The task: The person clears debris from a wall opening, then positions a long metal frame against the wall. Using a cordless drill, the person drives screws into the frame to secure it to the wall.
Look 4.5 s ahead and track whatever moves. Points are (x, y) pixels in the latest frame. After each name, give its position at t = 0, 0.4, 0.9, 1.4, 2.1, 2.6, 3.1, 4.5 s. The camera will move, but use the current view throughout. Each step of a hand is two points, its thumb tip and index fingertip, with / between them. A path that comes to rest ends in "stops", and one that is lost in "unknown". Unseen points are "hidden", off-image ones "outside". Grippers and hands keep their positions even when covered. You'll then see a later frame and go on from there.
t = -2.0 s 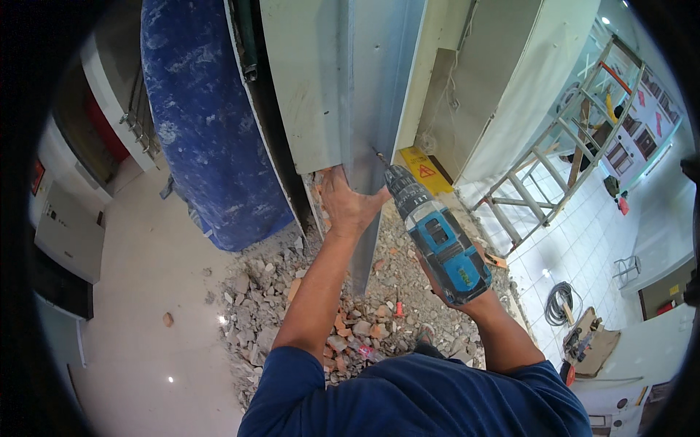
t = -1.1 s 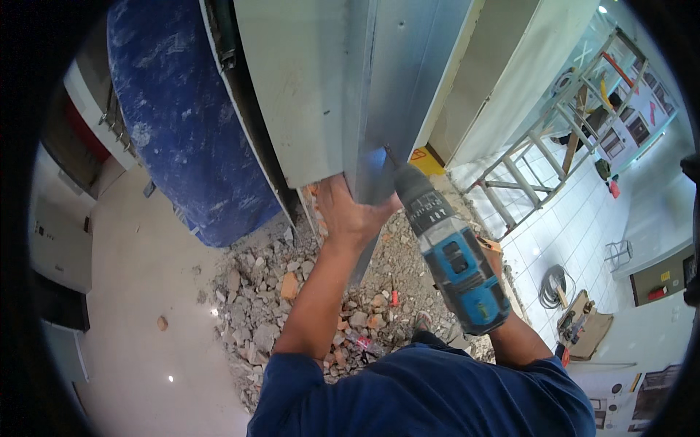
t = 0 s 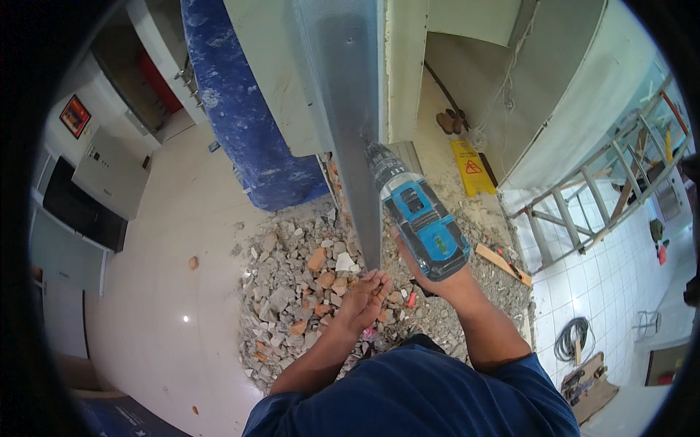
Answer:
blue and black cordless drill: (419, 216) (417, 213) (440, 239) (447, 252) (439, 258) (428, 258) (408, 236) (403, 245)
small black screw: hidden hidden (374, 164) (376, 172) (377, 173) (373, 171) (367, 152) (368, 142)
left hand: (373, 275)/(376, 271) (364, 192)/(371, 188) (360, 159)/(371, 153) (363, 161)/(370, 154) (364, 165)/(370, 155) (360, 161)/(372, 154) (364, 168)/(374, 164) (378, 179)/(366, 151)
right hand: (398, 243)/(402, 227) (395, 237)/(399, 220) (410, 258)/(417, 245) (419, 275)/(425, 260) (414, 279)/(418, 267) (407, 279)/(412, 271) (396, 260)/(404, 252) (386, 266)/(400, 238)

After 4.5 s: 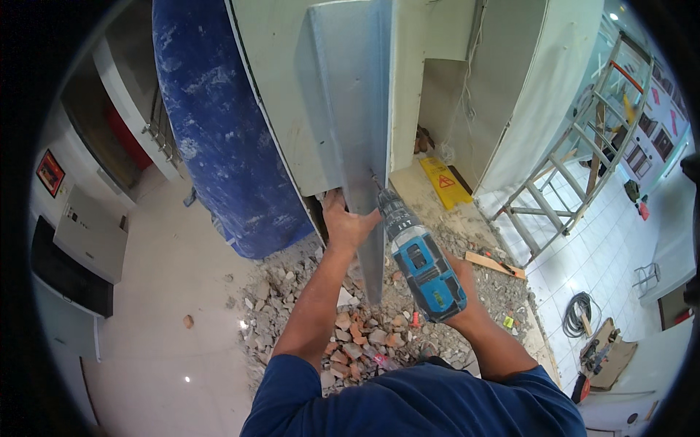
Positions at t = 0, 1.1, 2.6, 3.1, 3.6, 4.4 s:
blue and black cordless drill: (421, 261) (426, 268) (428, 276) (432, 277) stops
right hand: (410, 284)/(416, 256) (417, 285)/(422, 261) (420, 288)/(427, 270) (426, 287)/(432, 271) (428, 290)/(432, 265) (426, 292)/(430, 265)

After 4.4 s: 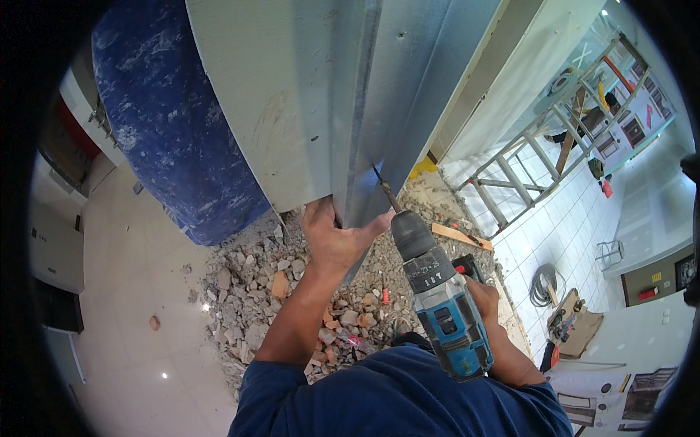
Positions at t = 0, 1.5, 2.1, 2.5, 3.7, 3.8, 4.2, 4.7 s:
left hand: (391, 215)/(356, 184) (388, 216)/(361, 190) (397, 218)/(358, 188) (384, 215)/(362, 191) (380, 218)/(365, 193) (384, 218)/(362, 190) (390, 226)/(364, 197) (384, 222)/(356, 193)
right hand: (436, 314)/(440, 283) (443, 309)/(445, 278) (446, 305)/(446, 277) (445, 306)/(447, 276) (447, 304)/(451, 273) (446, 304)/(451, 272) (444, 307)/(449, 273) (436, 308)/(439, 272)

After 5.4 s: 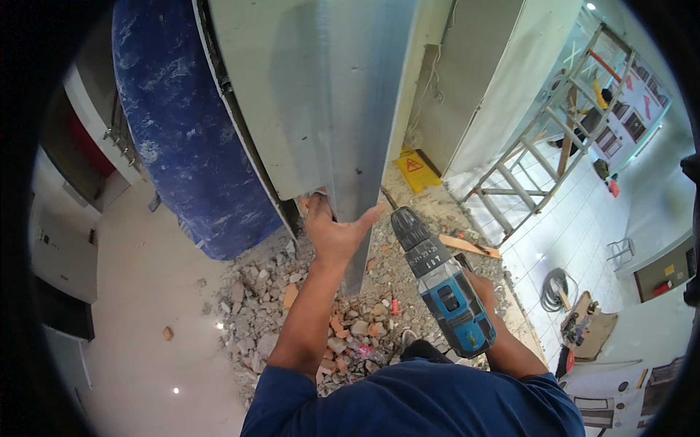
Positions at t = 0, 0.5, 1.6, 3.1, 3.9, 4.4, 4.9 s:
blue and black cordless drill: (444, 288) (433, 265) (426, 266) (439, 272) (427, 269) (428, 263) (409, 257)
small black screw: (359, 172) (359, 172) (359, 172) (372, 171) (371, 167) (372, 164) (350, 157)
left hand: (379, 207)/(353, 189) (365, 209)/(343, 189) (380, 208)/(353, 187) (383, 211)/(351, 187) (380, 209)/(347, 186) (370, 206)/(348, 182) (357, 197)/(336, 177)
right hand: (434, 298)/(438, 271) (435, 285)/(431, 254) (417, 289)/(420, 258) (425, 286)/(432, 266) (424, 282)/(429, 255) (422, 275)/(427, 249) (434, 271)/(426, 234)

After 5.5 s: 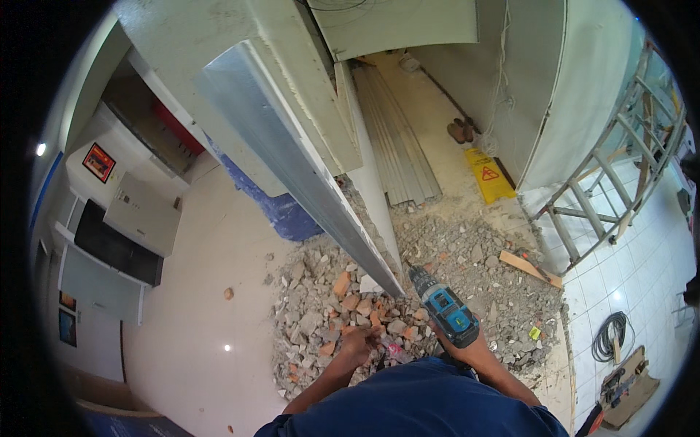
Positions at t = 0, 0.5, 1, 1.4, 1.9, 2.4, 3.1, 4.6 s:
blue and black cordless drill: (446, 310) (458, 307) (479, 280) (466, 283) (447, 282) (438, 280) (448, 289) (394, 336)
left hand: (366, 320)/(371, 321) (359, 296)/(365, 294) (266, 153)/(239, 147) (256, 136)/(216, 132) (262, 162)/(223, 154) (265, 157)/(226, 150) (284, 114)/(262, 105) (332, 246)/(346, 240)
right hand: (432, 328)/(436, 319) (451, 329)/(454, 320) (471, 292)/(472, 286) (460, 295)/(461, 287) (445, 292)/(445, 284) (438, 291)/(435, 281) (442, 306)/(444, 304) (368, 346)/(379, 344)

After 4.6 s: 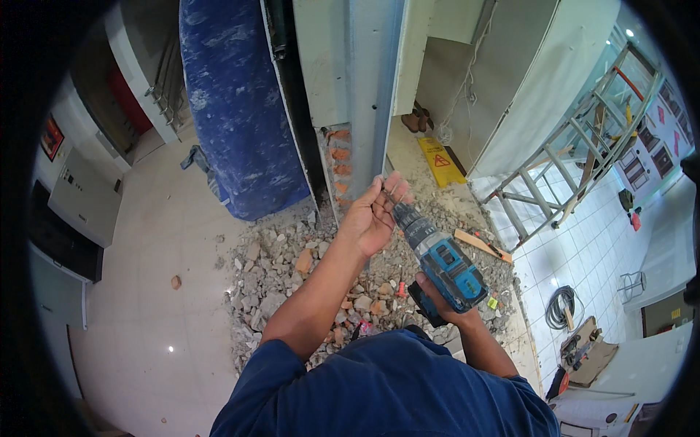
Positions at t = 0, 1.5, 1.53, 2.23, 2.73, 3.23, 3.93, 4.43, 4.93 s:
blue and black cordless drill: (443, 262) (411, 188) (411, 187) (419, 186) (417, 198) (414, 203) (406, 207) stops
small black screw: (384, 187) (362, 113) stops
left hand: (378, 178)/(386, 176) (360, 118)/(375, 114) (362, 118)/(376, 113) (370, 122)/(389, 161) (394, 135)/(411, 154) (394, 142)/(410, 164) (384, 144)/(408, 170) stops
right hand: (418, 277)/(424, 276) (397, 214)/(401, 183) (398, 213)/(402, 183) (400, 210)/(405, 184) (406, 212)/(409, 186) (404, 213)/(410, 192) (403, 213)/(414, 199) (405, 212)/(412, 192) (407, 212)/(411, 190)

